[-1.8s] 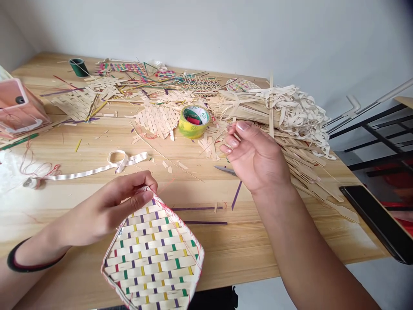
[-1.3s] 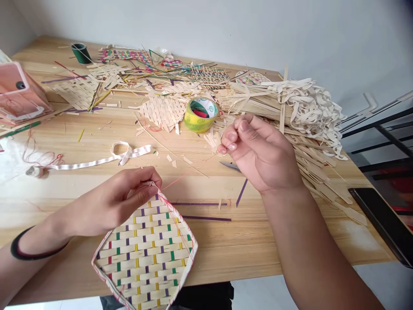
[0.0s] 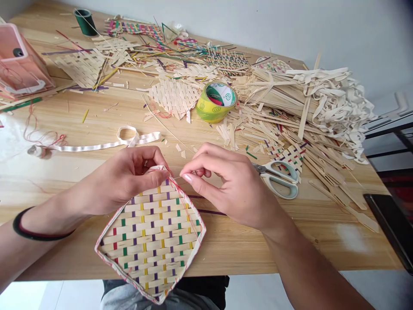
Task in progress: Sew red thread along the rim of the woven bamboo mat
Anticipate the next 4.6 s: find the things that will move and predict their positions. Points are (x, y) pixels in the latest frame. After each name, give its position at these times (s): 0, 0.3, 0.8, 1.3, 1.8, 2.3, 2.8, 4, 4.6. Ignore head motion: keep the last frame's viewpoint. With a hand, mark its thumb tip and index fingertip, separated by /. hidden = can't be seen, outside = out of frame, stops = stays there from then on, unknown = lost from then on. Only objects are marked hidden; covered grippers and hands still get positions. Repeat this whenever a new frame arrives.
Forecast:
square woven bamboo mat with red-stitched rim: (151, 235) (153, 236) (149, 236) (149, 236) (152, 233) (147, 232) (146, 233) (145, 240) (144, 242)
sewing needle with red thread: (179, 177) (178, 178) (177, 179) (177, 177) (183, 170) (181, 171) (177, 176) (173, 179) (169, 184)
left hand: (174, 174)/(164, 182) (175, 175)/(165, 183) (178, 176)/(165, 182) (178, 174)/(167, 180) (176, 170)/(169, 178) (178, 171)/(166, 177) (175, 170)/(170, 178) (172, 177)/(169, 175) (171, 183)/(167, 178)
right hand: (187, 175)/(184, 183) (186, 177)/(182, 185) (179, 174)/(181, 182) (181, 171)/(183, 180) (184, 165)/(186, 177) (182, 167)/(184, 177) (180, 171)/(183, 180) (177, 174)/(179, 186) (174, 179)/(178, 196)

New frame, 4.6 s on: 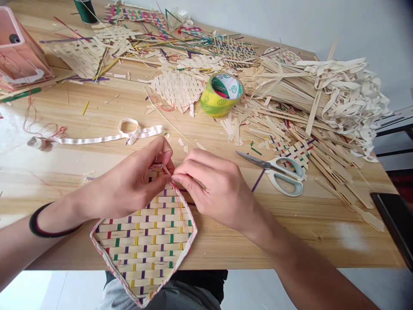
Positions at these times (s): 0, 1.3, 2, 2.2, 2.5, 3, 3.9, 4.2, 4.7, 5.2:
square woven bamboo mat with red-stitched rim: (145, 235) (148, 232) (150, 232) (150, 231) (151, 231) (149, 235) (148, 236) (157, 235) (158, 234) (160, 229)
sewing needle with red thread: (171, 177) (171, 175) (175, 171) (175, 172) (174, 173) (182, 170) (184, 166) (180, 166) (176, 170) (182, 163)
left hand: (173, 176)/(169, 172) (171, 167)/(164, 166) (174, 169)/(168, 165) (172, 166)/(165, 164) (172, 167)/(166, 163) (172, 173)/(177, 179) (168, 170)/(173, 185) (170, 170)/(175, 183) (165, 171)/(180, 187) (161, 167)/(175, 185)
right hand: (176, 172)/(179, 189) (178, 173)/(179, 179) (182, 168)/(182, 176) (178, 171)/(181, 172) (179, 171)/(180, 180) (185, 169)/(186, 175) (184, 165)/(188, 173) (184, 164)/(183, 172) (178, 172)/(169, 173) (211, 161)/(189, 153)

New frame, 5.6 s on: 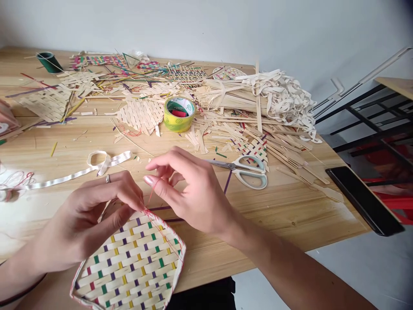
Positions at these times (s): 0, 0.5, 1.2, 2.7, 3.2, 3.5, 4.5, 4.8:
sewing needle with red thread: (149, 183) (143, 188) (152, 202) (165, 181) (190, 144) (203, 133) (197, 147) (167, 171)
left hand: (131, 205)/(144, 217) (132, 203)/(144, 213) (129, 203)/(139, 213) (123, 189)/(120, 189) (122, 189)/(120, 190) (127, 188)/(124, 190) (144, 194)/(145, 205) (146, 199)/(145, 207)
right hand: (150, 179)/(149, 178) (135, 183)/(147, 206) (155, 194)/(144, 214) (163, 182)/(168, 186) (188, 146)/(194, 145) (199, 136)/(209, 135) (195, 148)/(207, 153) (168, 174)/(171, 173)

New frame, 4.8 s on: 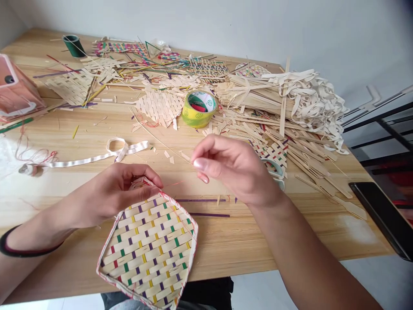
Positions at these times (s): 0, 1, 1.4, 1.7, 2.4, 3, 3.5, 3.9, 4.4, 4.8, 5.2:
square woven bamboo mat with red-stitched rim: (148, 246) (154, 248) (152, 248) (151, 250) (150, 248) (156, 239) (160, 238) (159, 239) (161, 236) (162, 239) (163, 240)
sewing needle with red thread: (191, 162) (168, 190) (166, 190) (163, 190) (168, 188) (172, 184) (171, 183) (170, 185) (160, 188) (160, 191) (159, 192)
left hand: (164, 188)/(160, 196) (160, 187)/(158, 199) (159, 187)/(158, 199) (162, 186)/(155, 200) (164, 194)/(151, 201) (164, 191)/(162, 197) (165, 192)/(163, 194) (166, 191)/(162, 198) (162, 192)/(156, 199) (162, 196)/(157, 202) (161, 198)/(157, 201)
right hand: (192, 165)/(195, 164) (175, 190)/(174, 195) (171, 192)/(171, 197) (165, 190)/(165, 195) (166, 191)/(169, 194) (171, 194)/(174, 192) (168, 188)/(170, 191) (167, 189)/(169, 192) (162, 186)/(164, 192) (162, 186)/(163, 196) (160, 188)/(165, 202)

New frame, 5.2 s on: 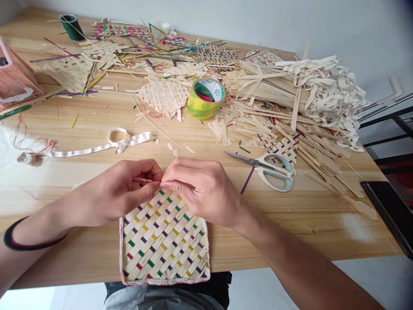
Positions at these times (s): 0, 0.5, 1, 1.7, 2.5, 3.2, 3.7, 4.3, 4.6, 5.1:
square woven bamboo mat with red-stitched rim: (165, 233) (166, 230) (166, 230) (163, 230) (167, 231) (167, 234) (169, 233) (172, 238) (169, 237) (172, 245)
sewing needle with red thread: (161, 185) (162, 180) (164, 181) (165, 179) (170, 180) (165, 184) (169, 176) (170, 182) (172, 181) (174, 188)
left hand: (163, 191)/(159, 195) (165, 184)/(164, 186) (166, 187)/(166, 187) (166, 185)/(166, 186) (162, 185)/(161, 180) (163, 187)/(165, 178) (161, 186)/(168, 177) (162, 187)/(168, 183) (163, 189)/(167, 184) (166, 193)/(161, 189)
right hand: (162, 181)/(168, 196) (169, 177)/(169, 186) (168, 177)/(170, 188) (172, 173)/(172, 184) (172, 177)/(172, 183) (168, 184)/(171, 190) (170, 174)/(164, 181) (167, 185)/(171, 189) (173, 179)/(176, 189) (172, 187)/(179, 196)

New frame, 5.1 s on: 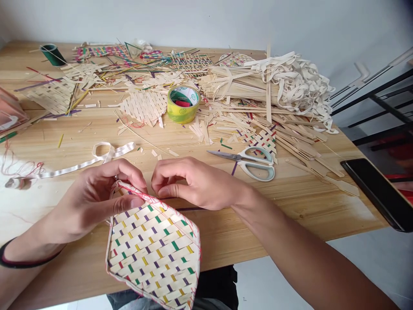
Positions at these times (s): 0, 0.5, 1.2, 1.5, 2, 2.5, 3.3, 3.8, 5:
square woven bamboo mat with red-stitched rim: (153, 246) (152, 249) (153, 245) (149, 248) (148, 252) (138, 249) (137, 242) stops
sewing needle with red thread: (157, 192) (171, 160) (189, 136) (184, 143) (186, 137) (159, 184) (151, 193) (149, 192) (150, 179)
left hand: (145, 198)/(142, 195) (136, 196)/(134, 193) (142, 195)/(140, 199) (142, 198)/(144, 204) (142, 200)/(144, 209) (144, 200)/(149, 208) (145, 193)/(144, 201) (148, 196)/(147, 199) (145, 189)/(150, 193)
right hand: (155, 192)/(161, 199) (170, 159)/(174, 164) (186, 131)/(190, 144) (178, 136)/(187, 152) (179, 134)/(191, 147) (157, 182)/(159, 187) (152, 189)/(153, 195) (153, 189)/(146, 188) (153, 179)/(146, 177)

